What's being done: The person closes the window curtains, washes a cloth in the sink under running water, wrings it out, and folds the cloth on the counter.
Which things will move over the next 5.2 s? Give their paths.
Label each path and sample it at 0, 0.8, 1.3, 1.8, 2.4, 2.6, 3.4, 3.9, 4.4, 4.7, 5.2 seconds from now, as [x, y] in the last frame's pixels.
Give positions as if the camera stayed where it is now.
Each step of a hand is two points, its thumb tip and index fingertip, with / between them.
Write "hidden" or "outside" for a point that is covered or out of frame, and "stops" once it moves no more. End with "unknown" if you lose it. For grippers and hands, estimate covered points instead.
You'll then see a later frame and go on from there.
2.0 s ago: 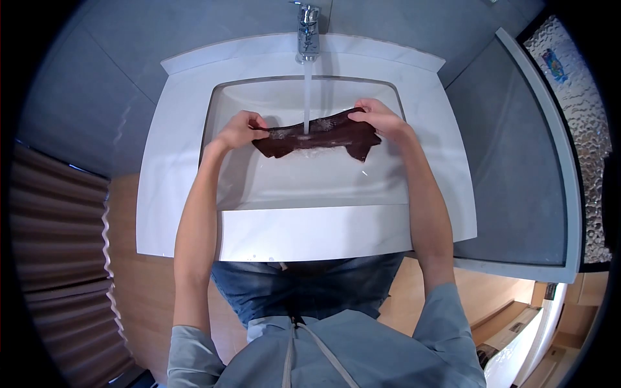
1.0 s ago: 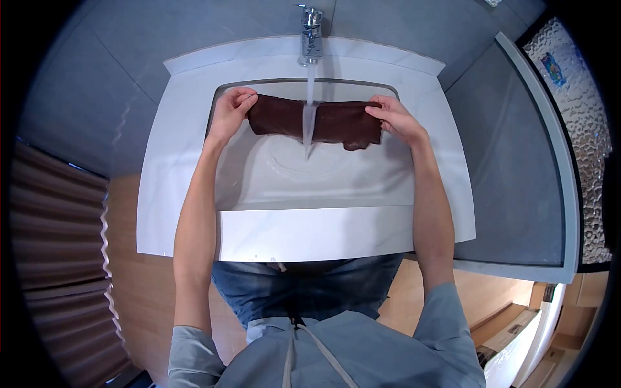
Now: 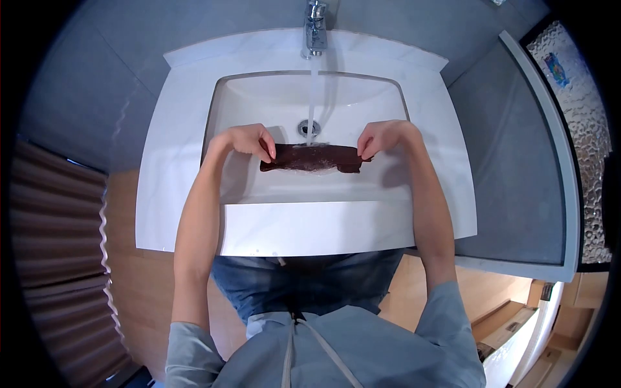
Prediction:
dark brown cloth: [312, 158] [319, 154] [317, 154] [312, 101] [303, 93] [303, 103] [300, 114] [296, 116] [301, 122] [303, 109] [309, 113]
chrome faucet lever: [316, 9] [311, 20] stops
left hand: [267, 162]/[270, 158] [284, 154]/[284, 135] [288, 156]/[289, 145] [287, 94]/[287, 90] [318, 108]/[302, 79] [298, 108]/[297, 93] [286, 116]/[303, 90] [283, 113]/[303, 96] [284, 115]/[298, 105] [289, 119]/[285, 107] [300, 106]/[303, 113]
right hand: [367, 159]/[362, 158] [293, 27]/[304, 2] [337, 144]/[343, 136] [334, 103]/[329, 101] [307, 78]/[306, 69] [301, 98]/[304, 93] [289, 135]/[288, 131] [290, 139]/[295, 141] [291, 132]/[295, 135] [320, 110]/[324, 103] [330, 94]/[333, 88]

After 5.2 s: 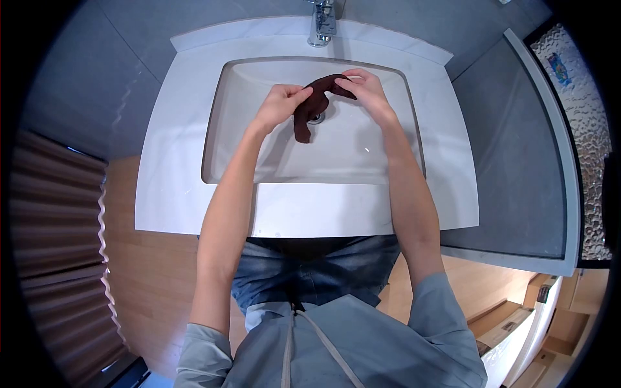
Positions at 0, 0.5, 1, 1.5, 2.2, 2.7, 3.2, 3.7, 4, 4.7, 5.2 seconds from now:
dark brown cloth: [316, 98] [301, 93] [306, 93] [328, 96] [306, 96] [315, 97] [316, 98] [323, 105] [324, 106] [304, 104] [236, 98]
left hand: [309, 90]/[311, 97] [290, 80]/[299, 82] [306, 79]/[307, 79] [325, 82]/[331, 86] [314, 78]/[314, 79] [309, 90]/[319, 86] [310, 95]/[321, 93] [299, 91]/[309, 88] [296, 79]/[303, 84] [279, 74]/[270, 74] [216, 71]/[207, 81]
right hand: [338, 80]/[341, 76] [334, 26]/[330, 19] [323, 18]/[320, 6] [331, 1]/outside [332, 48]/[342, 47] [320, 83]/[323, 87] [324, 98]/[337, 87] [350, 91]/[346, 90] [349, 86]/[343, 87] [347, 89]/[347, 88] [240, 105]/[244, 105]

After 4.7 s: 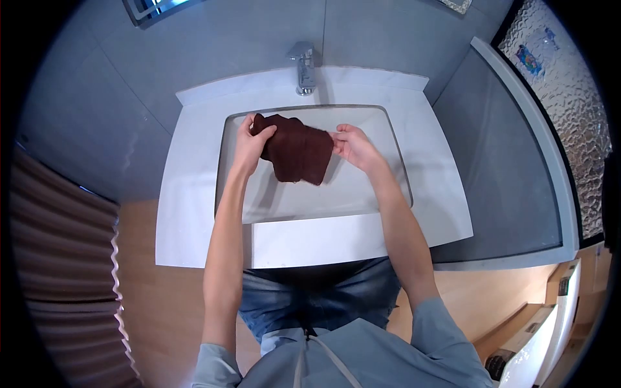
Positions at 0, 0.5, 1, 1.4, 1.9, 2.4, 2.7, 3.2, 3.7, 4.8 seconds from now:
dark brown cloth: [297, 149] [239, 150] [197, 183] [192, 197] [197, 196] [185, 189] [188, 177] [190, 173] [192, 177] [177, 190]
left hand: [273, 126]/[265, 126] [221, 128]/[214, 137] [171, 203]/[167, 206] [151, 214]/[149, 209] [173, 180]/[168, 181] [166, 166]/[169, 163] [166, 157]/[165, 155] [167, 180]/[164, 169] [159, 185]/[162, 177] [127, 240]/[131, 240]
right hand: [333, 131]/[333, 131] [243, 155]/[247, 154] [227, 165]/[231, 159] [233, 172]/[233, 158] [230, 178]/[239, 178] [219, 167]/[227, 176] [224, 147]/[228, 145] [227, 165]/[227, 156] [238, 169]/[240, 165] [230, 219]/[229, 211]

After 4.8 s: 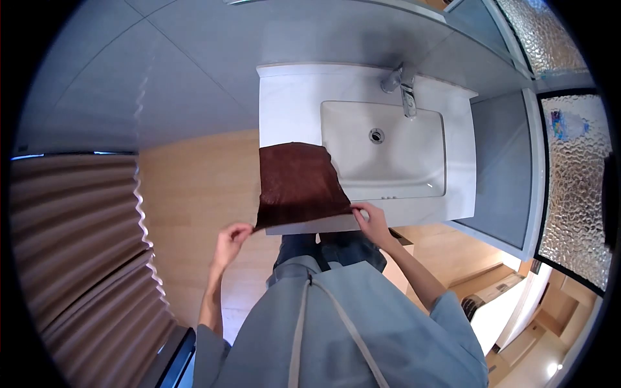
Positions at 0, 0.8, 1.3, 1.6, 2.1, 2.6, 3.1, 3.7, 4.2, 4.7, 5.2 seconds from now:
dark brown cloth: [299, 184] [297, 175] [296, 169] [295, 169] [297, 143] [293, 148] [292, 148] [294, 148] [296, 150] [298, 148] [303, 143]
left hand: [247, 230]/[250, 227] [246, 161]/[247, 161] [256, 151]/[257, 150] [260, 155]/[258, 152] [244, 144]/[245, 134] [248, 183]/[256, 176] [254, 149]/[261, 153] [254, 158]/[258, 164] [249, 162]/[251, 165] [255, 164]/[252, 164] [289, 173]/[286, 166]
right hand: [355, 211]/[353, 205] [342, 155]/[342, 155] [336, 159]/[335, 150] [326, 159]/[326, 152] [337, 146]/[341, 139] [342, 166]/[337, 161] [327, 151]/[328, 155] [332, 151]/[335, 152] [335, 151]/[341, 152] [335, 152]/[339, 154] [334, 155]/[333, 154]

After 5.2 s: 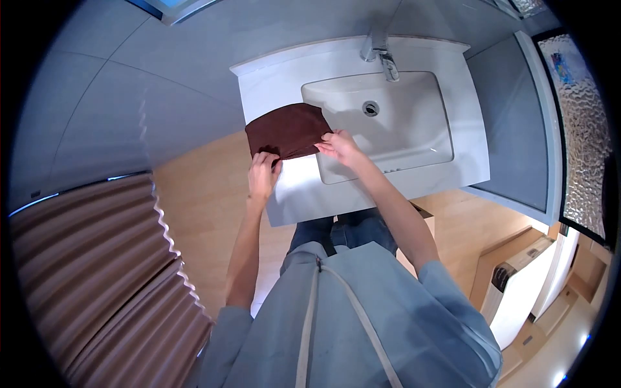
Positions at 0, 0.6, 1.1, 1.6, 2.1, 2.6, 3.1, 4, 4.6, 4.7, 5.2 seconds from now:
dark brown cloth: [288, 131] [288, 133] [289, 135] [288, 137] [289, 137] [290, 140] [286, 141] [284, 135] [253, 110] [261, 128] [270, 146]
left hand: [280, 163]/[276, 157] [267, 162]/[267, 154] [263, 174]/[266, 165] [262, 181]/[266, 169] [258, 176]/[262, 166] [258, 132]/[252, 126] [252, 122]/[249, 123] [264, 122]/[262, 120] [228, 125]/[229, 119] [238, 136]/[238, 136] [251, 162]/[243, 151]
right hand: [323, 136]/[323, 135] [327, 137]/[326, 132] [327, 142]/[331, 140] [330, 144]/[335, 142] [330, 137]/[335, 138] [329, 144]/[332, 145] [332, 143]/[331, 148] [320, 119]/[322, 122] [279, 151]/[270, 145] [286, 172]/[280, 168] [306, 185]/[298, 180]

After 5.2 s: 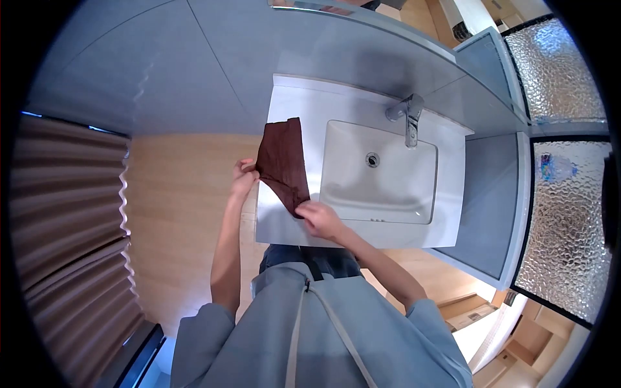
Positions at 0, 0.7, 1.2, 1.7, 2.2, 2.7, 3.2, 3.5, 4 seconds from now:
dark brown cloth: [283, 165] [283, 162] [294, 113] [292, 173] [291, 175] [292, 172] [292, 168] stops
left hand: [257, 173]/[250, 159] [261, 151]/[265, 154] [264, 136]/[268, 130] [274, 181]/[271, 188] [278, 151]/[276, 144] [275, 150]/[270, 144] [283, 142]/[282, 135] [279, 138]/[275, 132] [278, 164]/[272, 163]
right hand: [308, 213]/[302, 206] [296, 149]/[303, 144] [319, 137]/[320, 132] [314, 190]/[316, 194] [304, 152]/[310, 143] [307, 150]/[312, 145] [310, 147]/[315, 140] [316, 143]/[322, 138] [314, 171]/[319, 169]

